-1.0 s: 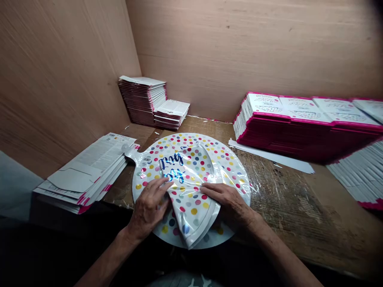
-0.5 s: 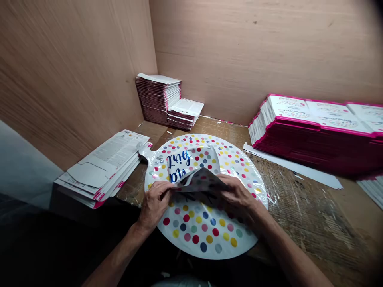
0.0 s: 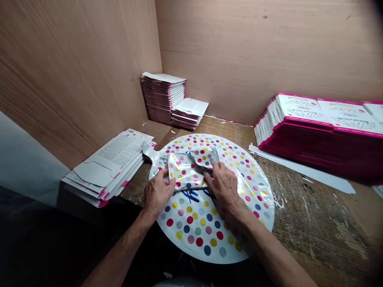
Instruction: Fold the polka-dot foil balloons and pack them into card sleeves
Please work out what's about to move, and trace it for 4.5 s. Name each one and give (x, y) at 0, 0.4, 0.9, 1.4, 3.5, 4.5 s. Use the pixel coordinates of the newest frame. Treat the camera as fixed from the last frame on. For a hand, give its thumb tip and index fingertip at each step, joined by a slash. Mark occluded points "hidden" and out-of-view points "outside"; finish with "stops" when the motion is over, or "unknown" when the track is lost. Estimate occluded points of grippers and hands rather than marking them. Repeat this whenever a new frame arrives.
polka-dot foil balloon: (191, 170) (196, 177) (196, 164) (192, 171) (246, 223) (213, 207)
white and pink card sleeve: (111, 158) (111, 158) (111, 158) (111, 158) (187, 191) (202, 166)
left hand: (173, 179)/(169, 173) (173, 178)/(176, 170) (183, 178)/(183, 174) (179, 169)/(175, 165) (195, 186)/(191, 185) (195, 186)/(193, 191)
right hand: (203, 173)/(207, 170) (190, 196)/(181, 188) (210, 168)/(209, 174) (202, 158)/(206, 158) (252, 214)/(247, 211) (215, 190)/(219, 186)

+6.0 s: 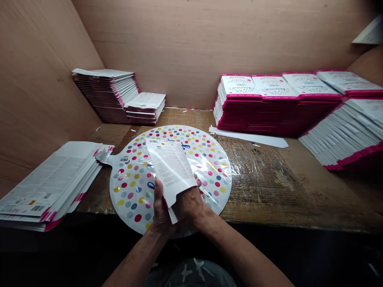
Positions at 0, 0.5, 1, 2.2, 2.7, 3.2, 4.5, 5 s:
polka-dot foil balloon: (162, 171) (162, 171) (162, 171) (162, 171) (162, 171) (162, 171) (162, 171) (172, 179)
white and pink card sleeve: (171, 170) (181, 176) (192, 187) (195, 183) (200, 181) (184, 169) (143, 99) (143, 99)
left hand: (155, 177)/(189, 170) (167, 176)/(163, 184) (194, 188)/(199, 178) (198, 234)/(195, 217) (194, 196)/(184, 189) (186, 186)/(180, 182) (115, 185)/(108, 192) (110, 186)/(111, 196)

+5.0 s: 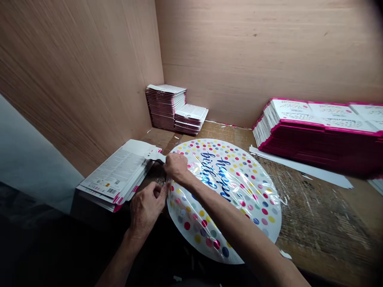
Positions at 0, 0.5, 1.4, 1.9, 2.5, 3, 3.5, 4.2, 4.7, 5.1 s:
polka-dot foil balloon: (220, 191) (212, 187) (264, 196) (241, 193) (230, 161) (228, 160) (233, 170) (328, 134) (244, 189) (222, 204)
left hand: (165, 183)/(161, 192) (170, 169)/(164, 166) (251, 212)/(226, 237) (223, 189)/(220, 180) (205, 163)/(198, 156) (212, 169)/(204, 158) (231, 187)/(219, 187) (257, 179)/(254, 169) (241, 196)/(228, 195) (204, 196)/(208, 184)
right hand: (162, 166)/(166, 166) (216, 166)/(217, 173) (278, 216)/(264, 180) (266, 216)/(252, 206) (266, 168)/(264, 174) (247, 176)/(238, 169) (248, 187)/(249, 187) outside/(373, 164) (239, 262)/(231, 210) (241, 222)/(230, 206)

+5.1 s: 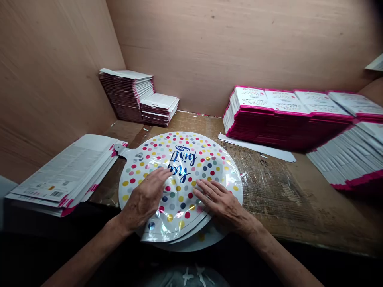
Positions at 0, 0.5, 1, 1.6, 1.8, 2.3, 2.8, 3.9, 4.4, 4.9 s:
polka-dot foil balloon: (183, 191) (182, 179) (178, 170) (175, 169) (177, 171) (174, 182) (174, 167) (172, 197) (198, 204) (209, 209)
white and pink card sleeve: (65, 167) (65, 167) (65, 167) (65, 167) (65, 167) (65, 167) (65, 167) (65, 167) (72, 167) (162, 172)
left hand: (165, 187)/(171, 175) (153, 198)/(170, 181) (156, 180)/(154, 174) (163, 181)/(162, 174) (165, 179)/(176, 175) (172, 176)/(178, 164) (159, 165)/(161, 167) (159, 167)/(156, 164) (85, 171)/(80, 179) (151, 179)/(155, 175)
right hand: (204, 205)/(193, 192) (203, 190)/(200, 195) (194, 169)/(199, 178) (168, 187)/(168, 182) (171, 192)/(167, 190) (184, 197)/(177, 194) (189, 166)/(191, 175) (170, 180)/(175, 185) (194, 187)/(197, 194) (206, 191)/(208, 198)

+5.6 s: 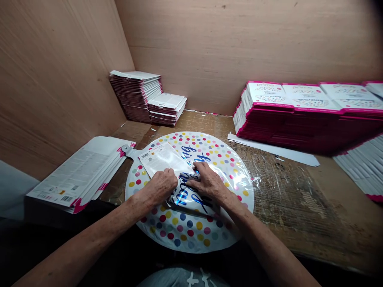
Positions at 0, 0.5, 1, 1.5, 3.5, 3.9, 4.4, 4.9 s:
polka-dot foil balloon: (194, 191) (193, 193) (188, 193) (186, 190) hidden hidden hidden hidden
white and pink card sleeve: (165, 163) (164, 162) (164, 161) (167, 153) (184, 167) (205, 180) (210, 193) (215, 196)
left hand: (169, 180)/(171, 184) (169, 177)/(169, 181) (164, 178)/(164, 180) (164, 174)/(165, 176) (172, 169)/(202, 171) (189, 172)/(183, 175) (210, 194)/(216, 184) (214, 197)/(220, 185)
right hand: (189, 182)/(191, 168) (189, 183)/(192, 176) (185, 183)/(187, 177) (185, 172)/(191, 173) unknown

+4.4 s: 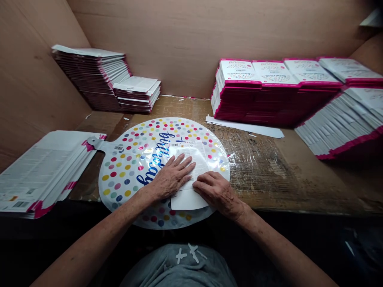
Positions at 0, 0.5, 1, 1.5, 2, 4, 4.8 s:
polka-dot foil balloon: (159, 163) (159, 163) (159, 163) (159, 163) (159, 163) (180, 153) (178, 162)
white and pink card sleeve: (189, 175) (194, 177) (195, 171) (198, 167) (186, 163) (123, 78) (123, 78)
left hand: (189, 176)/(195, 166) (193, 178)/(199, 167) (193, 210)/(194, 198) (192, 178)/(182, 170) (187, 179)/(182, 176) (129, 159)/(130, 157) (110, 146)/(118, 151)
right hand: (196, 187)/(195, 188) (199, 203)/(206, 199) (211, 209)/(205, 201) (207, 203)/(208, 188) (202, 195)/(199, 187) (104, 154)/(108, 155) (120, 148)/(118, 152)

